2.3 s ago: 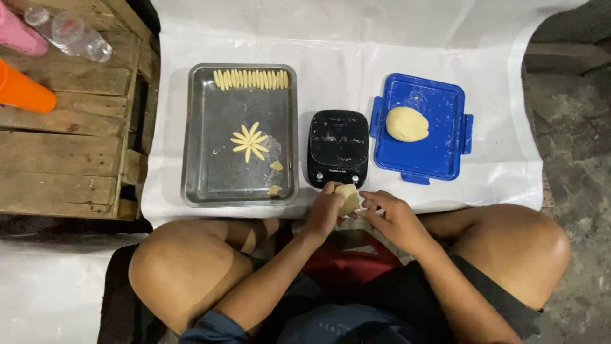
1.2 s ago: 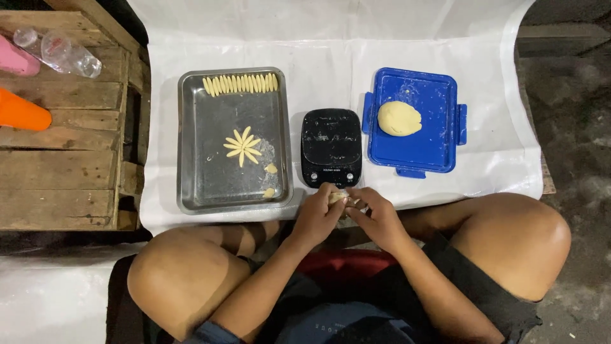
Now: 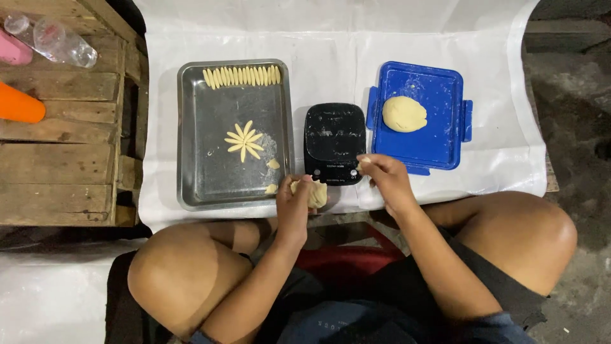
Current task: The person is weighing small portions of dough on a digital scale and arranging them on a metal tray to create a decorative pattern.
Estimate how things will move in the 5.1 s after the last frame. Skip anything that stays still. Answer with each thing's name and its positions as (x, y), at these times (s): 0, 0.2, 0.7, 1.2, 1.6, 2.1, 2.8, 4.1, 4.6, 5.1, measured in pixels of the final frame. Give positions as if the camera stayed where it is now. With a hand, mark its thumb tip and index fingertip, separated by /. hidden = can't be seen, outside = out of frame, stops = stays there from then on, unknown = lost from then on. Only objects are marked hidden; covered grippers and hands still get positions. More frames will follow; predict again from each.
hand-sized dough lump: (313, 194) (330, 201) (352, 218) (355, 227) (353, 217) (350, 204) (352, 201) (340, 204) (344, 205) (354, 223)
small dough piece: (363, 162) (350, 148) (343, 140) (326, 147) (250, 186) (237, 172) stops
left hand: (307, 176)/(310, 182) (324, 184)/(327, 188) (351, 198)/(352, 204) (359, 208)/(357, 210) (357, 214)/(353, 205) (359, 211)/(353, 194) (356, 213)/(360, 185) (339, 186)/(338, 195) (345, 189)/(342, 193) (357, 211)/(355, 212)
right hand: (364, 164)/(360, 159) (350, 152)/(348, 143) (359, 141)/(357, 133) (323, 152)/(325, 145) (254, 184)/(252, 179) (359, 204)/(352, 195) (364, 201)/(362, 194) (349, 137)/(349, 140) (367, 186)/(367, 186) (367, 158)/(366, 155)

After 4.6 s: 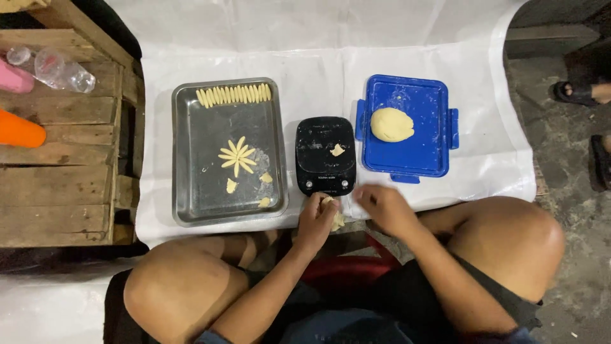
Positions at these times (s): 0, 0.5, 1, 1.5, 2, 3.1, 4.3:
hand-sized dough lump: (335, 215) (346, 232) (349, 233) (346, 248) (344, 221) (339, 222) (348, 247)
small dough piece: (337, 150) (337, 150) (308, 169) (243, 207) stops
small dough piece: hidden hidden hidden hidden hidden (336, 147) (278, 172)
left hand: (335, 199)/(333, 203) (348, 220)/(347, 221) (354, 230)/(351, 228) (346, 222)/(349, 220) (351, 234)/(349, 198) (337, 229)/(335, 222) (351, 248)/(342, 236)
right hand: (355, 196)/(356, 196) (355, 168)/(355, 165) (305, 175)/(305, 165) (278, 189)/(273, 179) (347, 219)/(344, 209) (341, 144)/(338, 146) (271, 180)/(273, 169)

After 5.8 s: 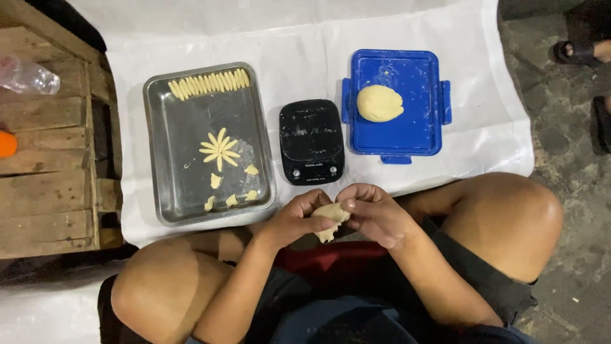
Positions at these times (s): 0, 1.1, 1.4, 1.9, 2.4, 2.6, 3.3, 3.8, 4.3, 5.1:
hand-sized dough lump: (329, 219) (315, 197) (312, 197) (320, 195) (331, 209) (335, 212) (332, 229) (333, 212) (340, 203) (316, 193)
small dough piece: hidden (288, 135) (288, 135) (292, 133) (291, 140) (289, 148) (203, 194) stops
left hand: (335, 221)/(328, 213) (313, 187)/(317, 188) (313, 188)/(312, 182) (325, 196)/(322, 200) (333, 206)/(328, 208) (335, 209)/(331, 209) (327, 205)/(332, 205) (337, 224)/(328, 182) (339, 212)/(340, 196) (325, 194)/(321, 191)
right hand: (344, 199)/(339, 197) (319, 180)/(314, 180) (317, 187)/(315, 187) (300, 127)/(302, 132) (288, 140)/(291, 139) (286, 146)/(285, 146) (245, 178)/(241, 172) (338, 209)/(331, 199) (342, 203)/(342, 202) (328, 201)/(329, 185)

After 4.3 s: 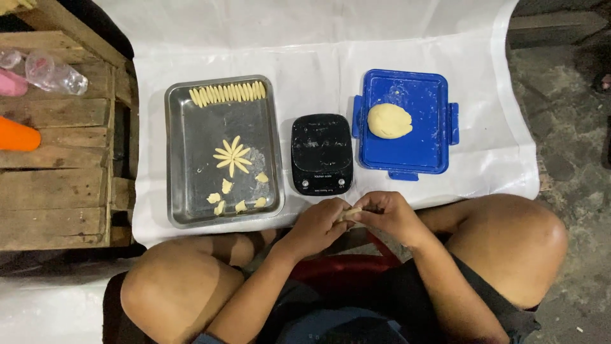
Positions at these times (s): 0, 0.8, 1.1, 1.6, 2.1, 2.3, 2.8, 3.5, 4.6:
hand-sized dough lump: (347, 214) (324, 203) (322, 203) (324, 208) (309, 213) (311, 214) (322, 214) (335, 225) (328, 211)
small dough piece: hidden hidden (345, 204) (342, 206) (335, 174) (326, 155) (328, 154) (324, 153) (246, 180)
left hand: (345, 222)/(347, 207) (334, 204)/(329, 201) (333, 201)/(325, 210) (335, 206)/(333, 206) (315, 194)/(318, 196) (318, 195)/(320, 192) (321, 189)/(323, 200) (341, 237)/(342, 205) (334, 208)/(334, 199)
right hand: (349, 213)/(350, 212) (335, 211)/(337, 195) (340, 206)/(343, 199) (342, 206)/(340, 198) (336, 170)/(334, 167) (331, 153)/(331, 146) (339, 196)/(338, 187) (321, 155)/(322, 149) (338, 221)/(336, 218)

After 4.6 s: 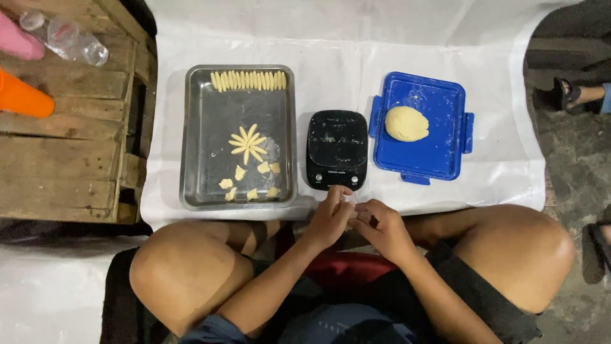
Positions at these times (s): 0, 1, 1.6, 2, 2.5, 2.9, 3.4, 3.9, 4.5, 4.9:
hand-sized dough lump: (346, 205) (335, 213) (345, 217) (355, 223) (356, 227) (349, 214) (340, 200) (345, 204) (348, 208) (340, 203)
small dough piece: hidden (368, 175) (345, 151) (345, 151) (336, 158) (278, 177) (271, 175) stops
small dough piece: hidden hidden hidden hidden hidden hidden hidden hidden (390, 191) (359, 161)
left hand: (353, 203)/(351, 194) (333, 184)/(333, 199) (346, 192)/(346, 210) (363, 225)/(358, 224) (356, 230)/(358, 221) (362, 231)/(353, 229) (345, 205)/(346, 197) (355, 211)/(349, 202) (355, 197)/(352, 194) (350, 199)/(348, 199)
right hand: (356, 216)/(353, 213) (371, 174)/(375, 165) (368, 161)/(367, 156) (362, 167)/(367, 168) (336, 159)/(337, 156) (279, 180)/(277, 169) (357, 205)/(352, 194) (350, 214)/(350, 205) (376, 198)/(375, 195) (357, 157)/(359, 154)

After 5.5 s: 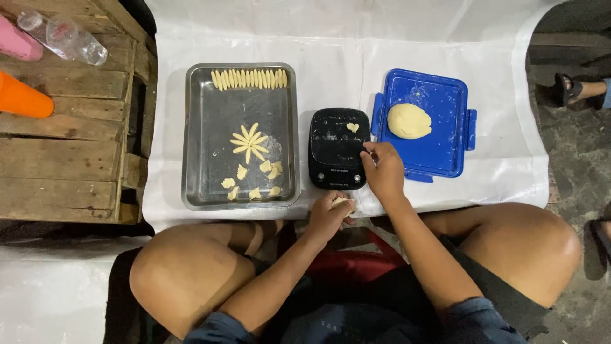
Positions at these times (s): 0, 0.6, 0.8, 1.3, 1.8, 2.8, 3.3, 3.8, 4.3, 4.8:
small dough piece: (352, 127) (333, 143) (293, 170) (270, 179) stops
small dough piece: hidden hidden hidden hidden hidden (357, 155) (350, 147) (350, 147) (301, 176) (287, 181)
left hand: (353, 202)/(350, 199) (356, 208)/(356, 205) (360, 211)/(356, 209) (348, 197)/(351, 193) (355, 201)/(351, 191) (342, 195)/(342, 195) (346, 201)/(346, 197) (346, 210)/(344, 207) (348, 220)/(343, 217) (348, 203)/(345, 203)
right hand: (364, 152)/(365, 145) (332, 147)/(330, 144) (293, 174)/(292, 169) (345, 192)/(342, 180) (356, 206)/(353, 198) (358, 154)/(359, 147) (371, 166)/(366, 160) (356, 161)/(359, 156) (300, 175)/(303, 169) (348, 191)/(345, 184)

